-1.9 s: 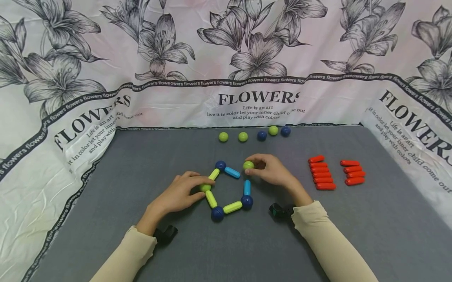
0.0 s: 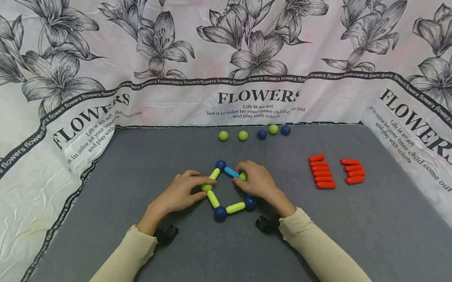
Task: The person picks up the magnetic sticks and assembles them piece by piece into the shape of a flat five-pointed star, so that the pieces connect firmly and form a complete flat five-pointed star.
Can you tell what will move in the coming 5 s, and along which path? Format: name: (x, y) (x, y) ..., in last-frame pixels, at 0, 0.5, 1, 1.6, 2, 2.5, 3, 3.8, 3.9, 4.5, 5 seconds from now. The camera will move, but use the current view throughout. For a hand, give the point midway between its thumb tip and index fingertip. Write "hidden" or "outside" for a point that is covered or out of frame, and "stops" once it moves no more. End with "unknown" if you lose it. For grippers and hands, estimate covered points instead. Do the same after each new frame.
right hand: (238, 177) (244, 174) (248, 179) (243, 180) stops

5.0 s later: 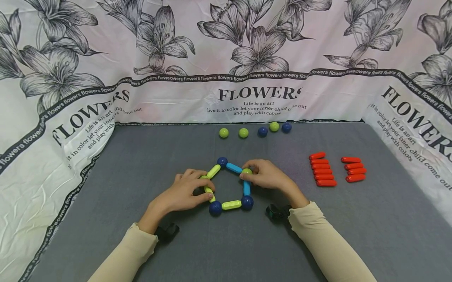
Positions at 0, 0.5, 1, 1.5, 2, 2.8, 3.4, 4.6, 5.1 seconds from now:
left hand: (217, 194) (215, 188) (215, 189) (217, 195) (216, 196) (216, 197) (216, 190) (203, 176) (205, 177)
right hand: (244, 174) (244, 172) (246, 165) (243, 167) (243, 167) (243, 167) (243, 166) (246, 173) (248, 177)

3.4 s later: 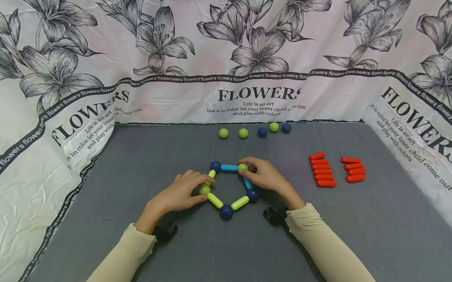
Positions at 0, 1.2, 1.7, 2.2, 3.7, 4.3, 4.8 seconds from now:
green magnetic ball: (243, 168) (246, 174) (248, 178) stops
left hand: (216, 191) (203, 177) (205, 178) (207, 177) (218, 191) stops
right hand: (242, 167) (246, 173) (248, 178) (248, 178) (259, 166) (286, 144) (285, 146)

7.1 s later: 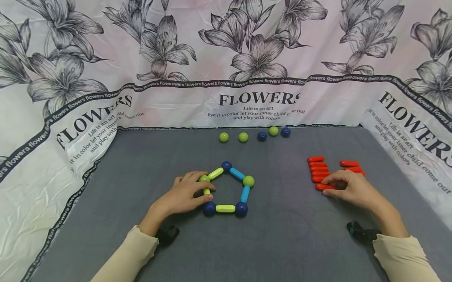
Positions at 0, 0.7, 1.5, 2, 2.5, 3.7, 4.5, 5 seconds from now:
red magnetic stick: (326, 187) (300, 179) (257, 208) stops
red magnetic stick: (321, 179) (321, 179) (321, 179) (321, 179) (321, 179) (289, 178) (260, 188) (261, 190)
right hand: (325, 188) (298, 181) (256, 210) (256, 208) (261, 201) (289, 181) (262, 189) (265, 180)

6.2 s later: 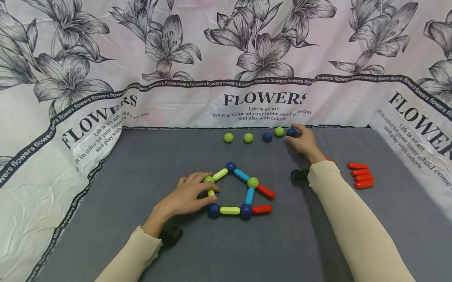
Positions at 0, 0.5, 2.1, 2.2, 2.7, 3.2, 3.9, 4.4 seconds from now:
dark blue magnetic ball: (292, 132) (289, 139) (278, 202) (278, 202) (277, 204) stops
right hand: (292, 131) (288, 137) (272, 204) (271, 204) (269, 204) (270, 205) (290, 183) (321, 178)

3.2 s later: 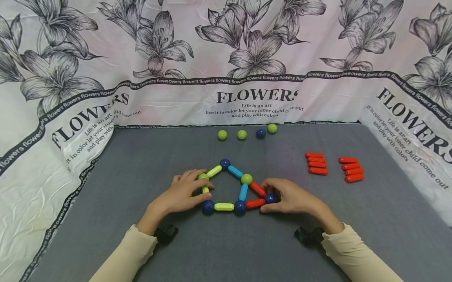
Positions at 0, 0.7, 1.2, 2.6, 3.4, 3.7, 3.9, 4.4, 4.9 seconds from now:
green magnetic ball: (246, 179) (246, 179) (246, 179) (245, 190) (241, 203) stops
red magnetic stick: (255, 204) (255, 204) (255, 204) (243, 218) (228, 230) stops
red magnetic stick: (258, 189) (258, 189) (258, 189) (252, 205) (242, 220) stops
red magnetic stick: (318, 171) (318, 171) (318, 172) (268, 209) (262, 189) (254, 179) (250, 175) stops
dark blue magnetic ball: (270, 200) (270, 201) (270, 201) (259, 222) (243, 240) stops
right hand: (264, 200) (283, 178) (313, 172) (268, 208) (259, 191) (252, 180) stops

